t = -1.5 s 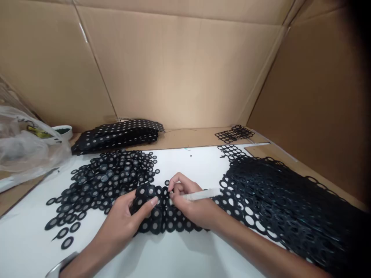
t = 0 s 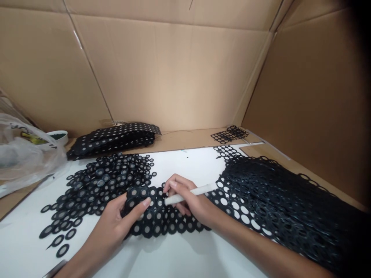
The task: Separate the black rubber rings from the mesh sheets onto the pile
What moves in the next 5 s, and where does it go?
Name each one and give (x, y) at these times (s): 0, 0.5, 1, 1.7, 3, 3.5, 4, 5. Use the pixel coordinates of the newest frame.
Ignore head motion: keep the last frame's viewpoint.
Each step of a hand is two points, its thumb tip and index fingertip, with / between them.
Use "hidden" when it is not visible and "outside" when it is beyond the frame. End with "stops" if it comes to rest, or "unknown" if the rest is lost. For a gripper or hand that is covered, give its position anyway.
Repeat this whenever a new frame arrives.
black rubber ring sheet: (174, 218) (173, 215) (173, 217) (171, 220) (166, 214) (170, 216) (167, 219) (165, 226)
white craft knife: (188, 194) (186, 193) (182, 195) (185, 200) (196, 197) (188, 199) (189, 199) (196, 200)
left hand: (151, 201)/(145, 210) (148, 200)/(140, 211) (149, 200)/(148, 211) (161, 204)/(147, 217) (145, 188)/(142, 181) (160, 186)/(155, 189) (162, 202)/(158, 205) (161, 203)/(157, 212)
right hand: (170, 180)/(166, 193) (163, 185)/(167, 207) (169, 181)/(170, 205) (169, 186)/(171, 211) (172, 188)/(178, 210) (172, 191)/(176, 210) (173, 196)/(175, 213) (177, 194)/(186, 212)

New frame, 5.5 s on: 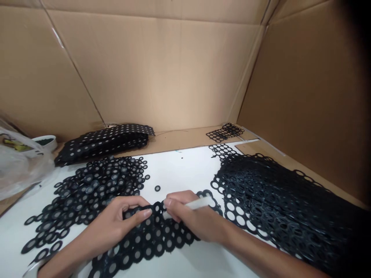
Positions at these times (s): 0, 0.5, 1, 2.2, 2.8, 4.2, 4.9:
black rubber ring sheet: (154, 234) (152, 233) (149, 232) (145, 244) (144, 246) (130, 250) (129, 245)
white craft knife: (187, 207) (189, 200) (191, 198) (187, 205) (188, 204) (184, 211) (189, 198)
left hand: (154, 207)/(153, 217) (149, 210)/(147, 219) (147, 209)/(147, 217) (154, 212)/(155, 204) (163, 219)/(160, 221) (153, 219)/(156, 212) (151, 216)/(150, 213)
right hand: (166, 201)/(178, 220) (171, 194)/(185, 211) (173, 193)/(187, 207) (169, 203)/(183, 217) (170, 202)/(185, 216) (162, 206)/(173, 222) (174, 196)/(187, 207)

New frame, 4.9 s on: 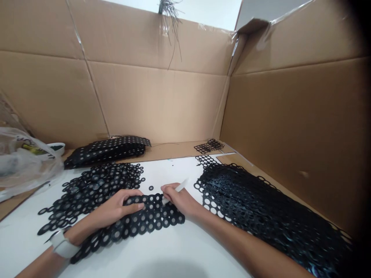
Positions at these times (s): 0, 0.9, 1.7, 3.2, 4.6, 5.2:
black rubber ring sheet: (129, 224) (124, 222) (122, 222) (119, 230) (116, 234) (114, 235)
white craft knife: (175, 191) (171, 198) (170, 197) (174, 197) (181, 196) (178, 200)
left hand: (147, 204)/(145, 205) (136, 201)/(136, 198) (151, 206)/(153, 197) (151, 197)/(150, 197) (151, 200)/(154, 198) (152, 202)/(152, 205)
right hand: (164, 190)/(173, 197) (154, 192)/(159, 207) (155, 192)/(158, 208) (160, 184)/(163, 204) (164, 181)/(168, 203) (162, 185)/(166, 207)

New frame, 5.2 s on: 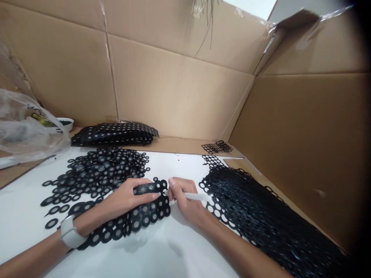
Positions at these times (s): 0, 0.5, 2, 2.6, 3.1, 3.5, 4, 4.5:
black rubber ring sheet: (119, 219) (118, 220) (117, 219) (125, 218) (158, 194) (155, 194) (158, 197) (169, 203)
white craft knife: (187, 196) (187, 198) (206, 183) (187, 191) (212, 168) (198, 171) (190, 182) (197, 179)
left hand: (159, 193)/(157, 196) (159, 193)/(158, 193) (157, 189)/(155, 190) (158, 190)/(159, 185) (145, 187)/(148, 174) (145, 185)/(149, 183) (145, 184)/(148, 175) (134, 193)/(138, 177)
right hand: (172, 178)/(172, 201) (172, 180)/(171, 203) (191, 166)/(191, 191) (167, 181)/(176, 192) (196, 159)/(206, 171) (186, 160)/(181, 172) (173, 177)/(181, 180) (183, 184)/(189, 184)

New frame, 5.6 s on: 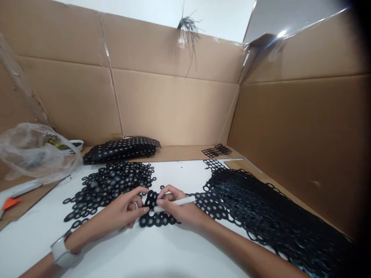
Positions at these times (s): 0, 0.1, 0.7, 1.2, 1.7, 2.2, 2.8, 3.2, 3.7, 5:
white craft knife: (176, 203) (176, 202) (173, 204) (168, 209) (177, 199) (176, 198) (182, 195) (179, 196) (178, 199) (181, 198)
left hand: (150, 207)/(149, 194) (149, 205)/(148, 194) (148, 201)/(149, 194) (149, 200)/(152, 195) (148, 197)/(149, 190) (156, 201)/(152, 191) (157, 200)/(149, 193) (160, 202)/(150, 193) (156, 200)/(147, 189) (155, 199)/(146, 189)
right hand: (159, 200)/(160, 199) (157, 200)/(162, 202) (165, 203)/(160, 207) (160, 211)/(155, 217) (174, 198)/(172, 204) (171, 188)/(173, 202) (170, 185)/(179, 201) (168, 186)/(174, 201) (165, 191)/(169, 206) (168, 188)/(176, 204)

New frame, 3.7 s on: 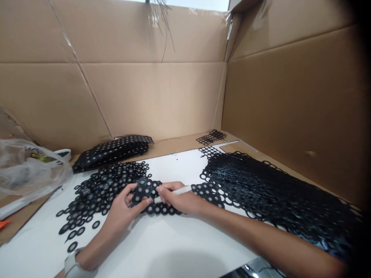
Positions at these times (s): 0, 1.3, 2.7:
left hand: (152, 197)/(142, 188) (150, 197)/(141, 187) (152, 201)/(145, 196)
right hand: (158, 188)/(165, 201) (162, 183)/(172, 198) (168, 185)/(174, 196)

